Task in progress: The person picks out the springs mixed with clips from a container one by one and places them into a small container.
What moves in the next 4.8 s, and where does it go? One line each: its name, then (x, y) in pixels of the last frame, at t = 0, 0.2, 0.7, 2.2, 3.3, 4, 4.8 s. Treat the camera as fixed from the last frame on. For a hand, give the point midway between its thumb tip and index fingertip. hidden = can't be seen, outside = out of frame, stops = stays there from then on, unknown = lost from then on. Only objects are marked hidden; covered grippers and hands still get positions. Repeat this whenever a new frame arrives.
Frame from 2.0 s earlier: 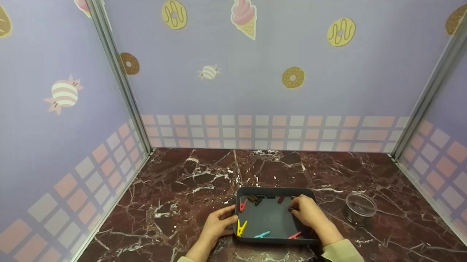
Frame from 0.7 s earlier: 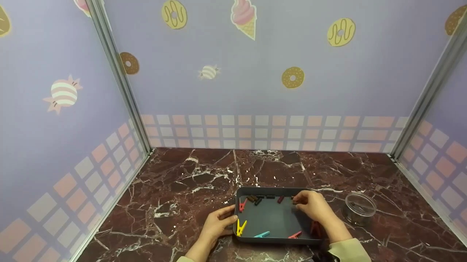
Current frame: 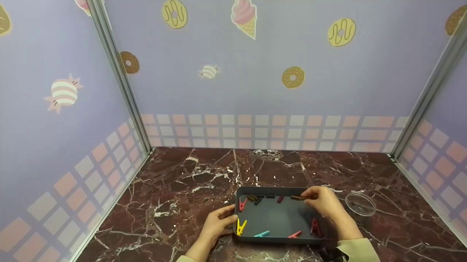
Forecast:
small dark spring: (302, 198) (306, 197) (318, 193) (359, 197) hidden hidden hidden
right hand: (300, 197) (303, 195) (315, 191) (356, 192) (345, 185) (321, 184) (296, 191)

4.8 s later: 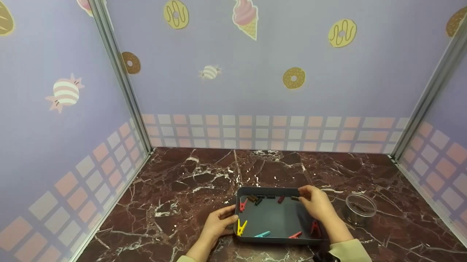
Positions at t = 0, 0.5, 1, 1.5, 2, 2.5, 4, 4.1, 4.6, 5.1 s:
small brown spring: (295, 198) (295, 198) (294, 202) (294, 209) (294, 205) (294, 203) (315, 192) (318, 192) (333, 190) (349, 194)
right hand: (297, 192) (290, 199) (290, 202) (292, 207) (290, 203) (290, 200) (311, 191) (314, 190) (329, 188) (347, 191)

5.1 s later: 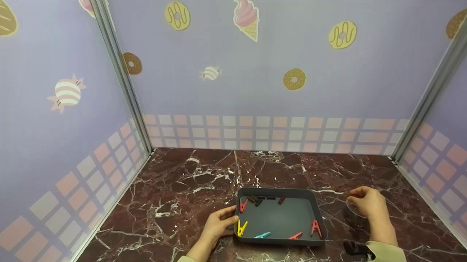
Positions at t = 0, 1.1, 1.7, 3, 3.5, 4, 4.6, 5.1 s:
right hand: (347, 192) (342, 190) (320, 188) (280, 198) (280, 200) (283, 205) (286, 203) (287, 203)

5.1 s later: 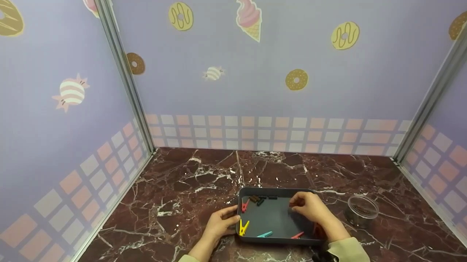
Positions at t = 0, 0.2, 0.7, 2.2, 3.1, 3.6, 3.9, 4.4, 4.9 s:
small red spring: (291, 205) (293, 204) (303, 200) (350, 196) hidden hidden hidden hidden hidden
right hand: (289, 203) (290, 203) (300, 198) (346, 195) (352, 193) (344, 189) (338, 188) (313, 184) (286, 185)

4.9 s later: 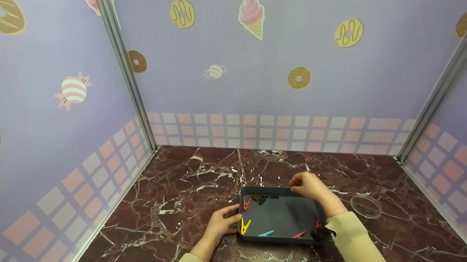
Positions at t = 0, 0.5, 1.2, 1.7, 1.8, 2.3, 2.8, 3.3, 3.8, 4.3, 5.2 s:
small black spring: (274, 196) (274, 196) (275, 198) (280, 204) (280, 204) (282, 200) (291, 196) (303, 196) (317, 195) (337, 193) (361, 197)
right hand: (288, 184) (275, 190) (275, 196) (279, 202) (280, 201) (281, 196) (288, 194) (299, 194) (312, 194) (332, 192) (357, 195)

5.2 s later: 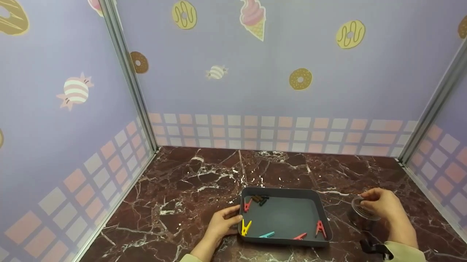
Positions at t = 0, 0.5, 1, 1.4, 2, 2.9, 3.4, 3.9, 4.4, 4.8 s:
right hand: (359, 196) (357, 194) (347, 191) (338, 190) (317, 188) (279, 187) (265, 196) (262, 199) (264, 204) (267, 205)

